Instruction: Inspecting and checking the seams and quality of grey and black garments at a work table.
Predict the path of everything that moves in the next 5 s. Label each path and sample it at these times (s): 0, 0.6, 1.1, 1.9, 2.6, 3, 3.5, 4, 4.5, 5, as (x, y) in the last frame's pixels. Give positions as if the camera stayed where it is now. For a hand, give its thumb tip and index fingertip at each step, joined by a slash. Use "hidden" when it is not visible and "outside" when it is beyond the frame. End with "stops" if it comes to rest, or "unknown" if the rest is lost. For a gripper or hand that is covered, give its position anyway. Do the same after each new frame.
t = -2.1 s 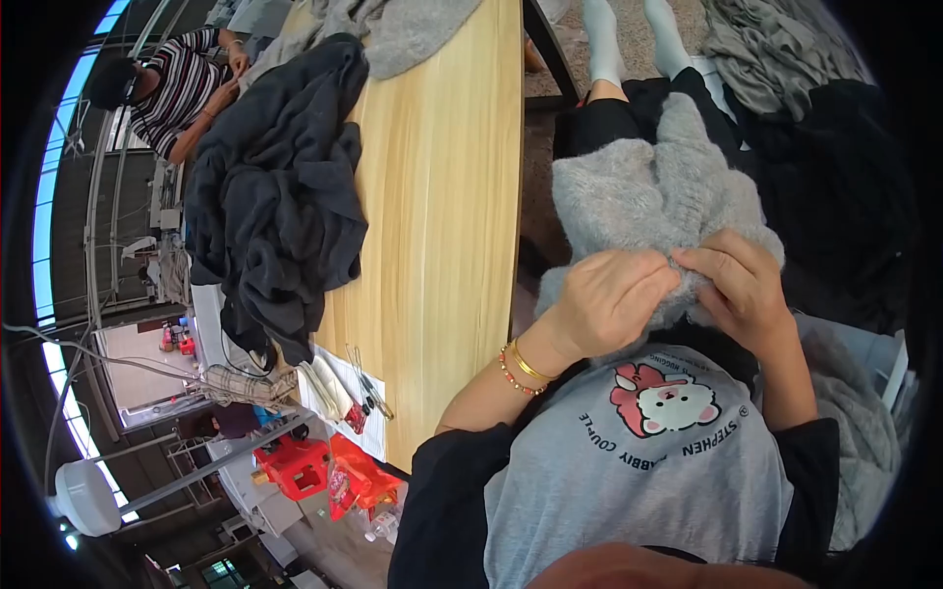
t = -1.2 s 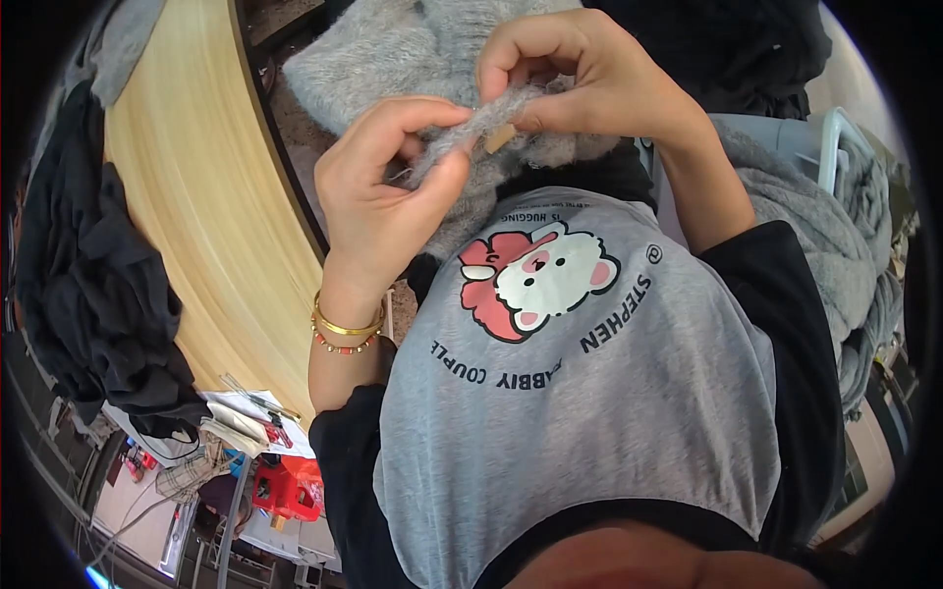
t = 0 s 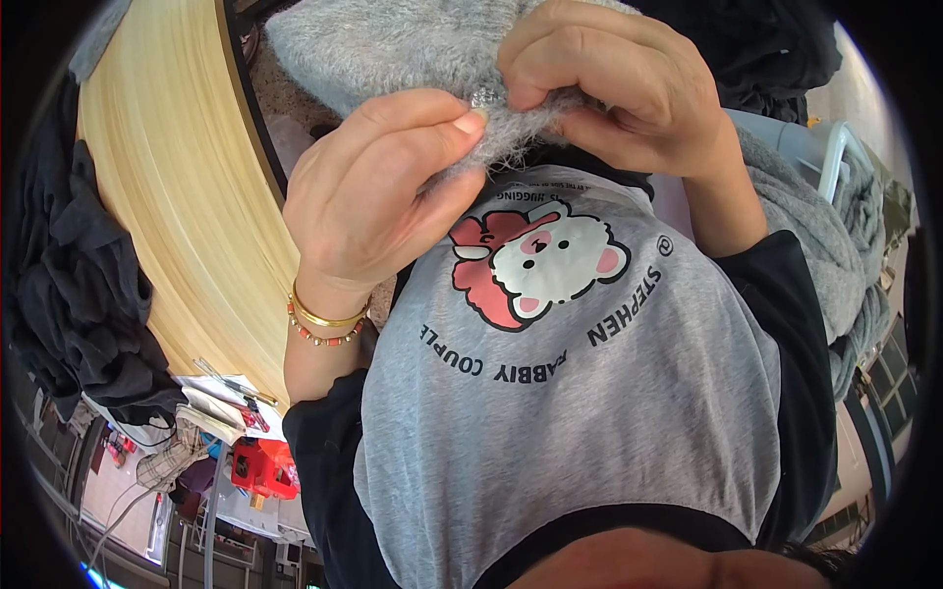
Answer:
grey fuzzy knit cardigan: (427, 62) (432, 39) (431, 40) (423, 48) (435, 31) (445, 44) (452, 101) (488, 90) (458, 117) (450, 115)
left hand: (449, 148)/(464, 118) (504, 128)/(478, 73) (462, 96)/(464, 66) (479, 135)/(500, 117) (442, 122)/(495, 38) (447, 125)/(499, 64) (367, 76)/(371, 64) (321, 110)/(341, 96) (403, 48)/(414, 35) (372, 44)/(380, 35)
right hand: (531, 96)/(527, 94) (564, 101)/(560, 67) (536, 93)/(502, 44) (542, 97)/(497, 41) (553, 93)/(538, 57) (565, 95)/(550, 80) (625, 35)/(619, 12) outside (452, 82)/(445, 42) (447, 63)/(433, 47)

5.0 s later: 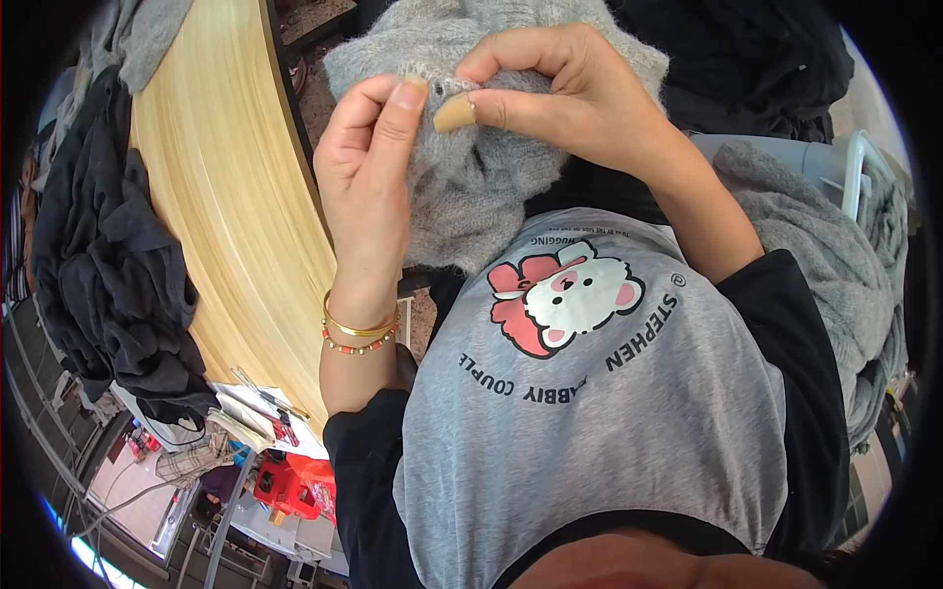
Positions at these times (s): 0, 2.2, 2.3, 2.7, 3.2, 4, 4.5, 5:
grey fuzzy knit cardigan: (479, 155) hidden (613, 209) (485, 197) (486, 196) (491, 189) (487, 197) (486, 197)

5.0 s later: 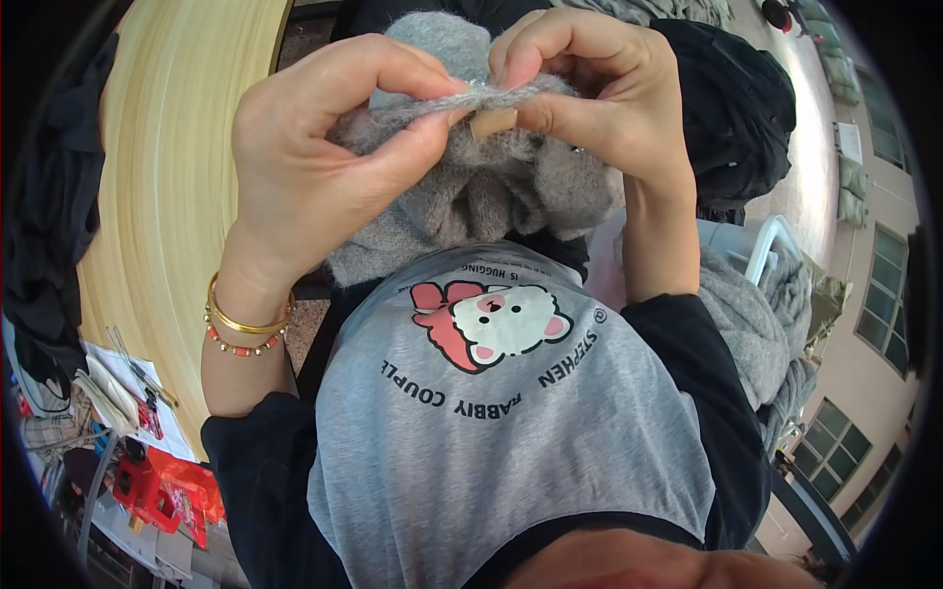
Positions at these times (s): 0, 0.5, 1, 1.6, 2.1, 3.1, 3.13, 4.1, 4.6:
grey fuzzy knit cardigan: (471, 169) (488, 155) (512, 143) (498, 145) (493, 140) (493, 157) (497, 157) (506, 150) (495, 143)
left hand: (423, 119)/(441, 94) (439, 111)/(459, 87) (365, 104)/(363, 98) (357, 69)/(391, 53) (372, 63)/(391, 49) (428, 75)/(455, 72) (435, 81)/(463, 77) (472, 80)/(473, 49) (489, 113)/(479, 52)
right hand: (523, 138)/(528, 108) (530, 124)/(529, 91) (638, 88)/(627, 54) (601, 90)/(591, 70) (589, 92)/(569, 65) (500, 126)/(488, 108) (502, 125)/(490, 107) (542, 136)/(527, 96) (541, 113)/(530, 75)

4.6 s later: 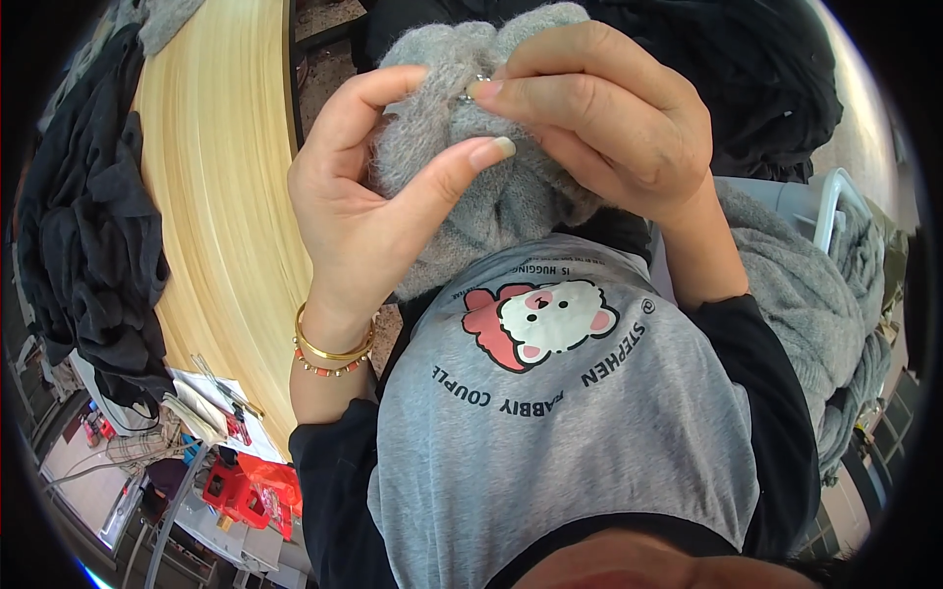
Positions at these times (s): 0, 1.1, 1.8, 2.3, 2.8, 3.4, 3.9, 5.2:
grey fuzzy knit cardigan: (479, 162) (450, 198) (443, 198) (429, 150) (474, 155) (553, 26) hidden hidden
grey fuzzy knit cardigan: (169, 21) (169, 21) (169, 21) (169, 21) (169, 21) (169, 21) (169, 21) (297, 14)
left hand: (468, 132)/(440, 74) (415, 179)/(402, 155) (398, 193)/(399, 172) (396, 224)/(410, 196) (394, 236)/(398, 224) (325, 177)/(327, 162) (273, 58)/(256, 25) (529, 475)/(523, 448)
right hand: (522, 117)/(487, 86) (454, 167)/(453, 132) (463, 176)/(455, 135) (469, 216)/(446, 186) (467, 84)/(471, 49) unknown

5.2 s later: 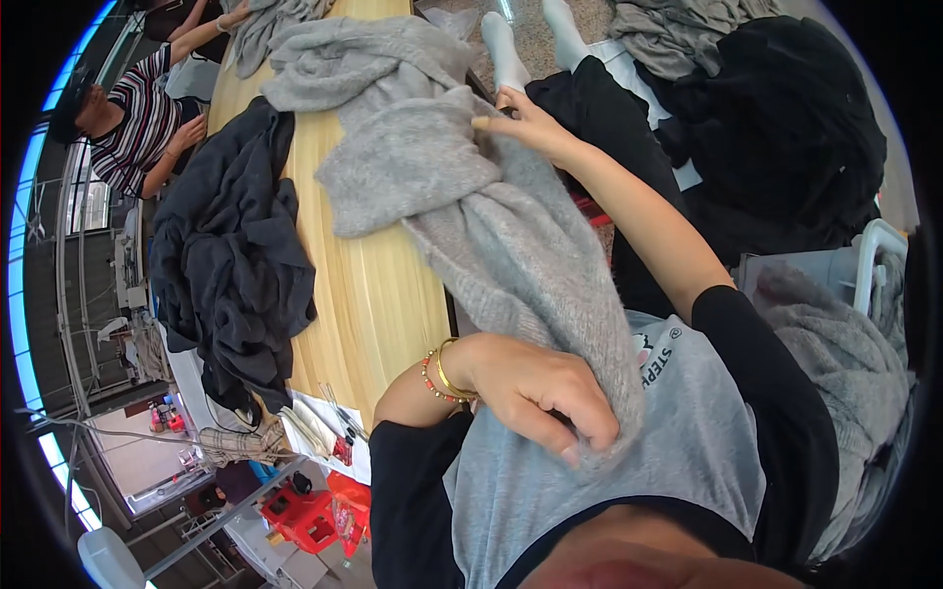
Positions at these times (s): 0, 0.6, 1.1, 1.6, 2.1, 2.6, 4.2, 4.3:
grey fuzzy knit cardigan: (449, 184) (436, 154) (442, 156) (516, 161) (526, 162) (534, 177) (522, 190) (527, 187)
left hand: (568, 465)/(569, 452) (483, 240)/(492, 223) (358, 88)/(344, 71) (393, 74)/(385, 55) (421, 75)/(423, 59) (395, 77)/(399, 66) (474, 227)/(464, 200) (474, 236)/(458, 212)
right hand: (481, 126)/(485, 106) (514, 154)/(520, 136) (568, 149)/(564, 147) (795, 154)/(786, 134) (765, 166)/(760, 133) (755, 164)/(750, 138) (736, 73)/(721, 53) (740, 72)/(727, 53)

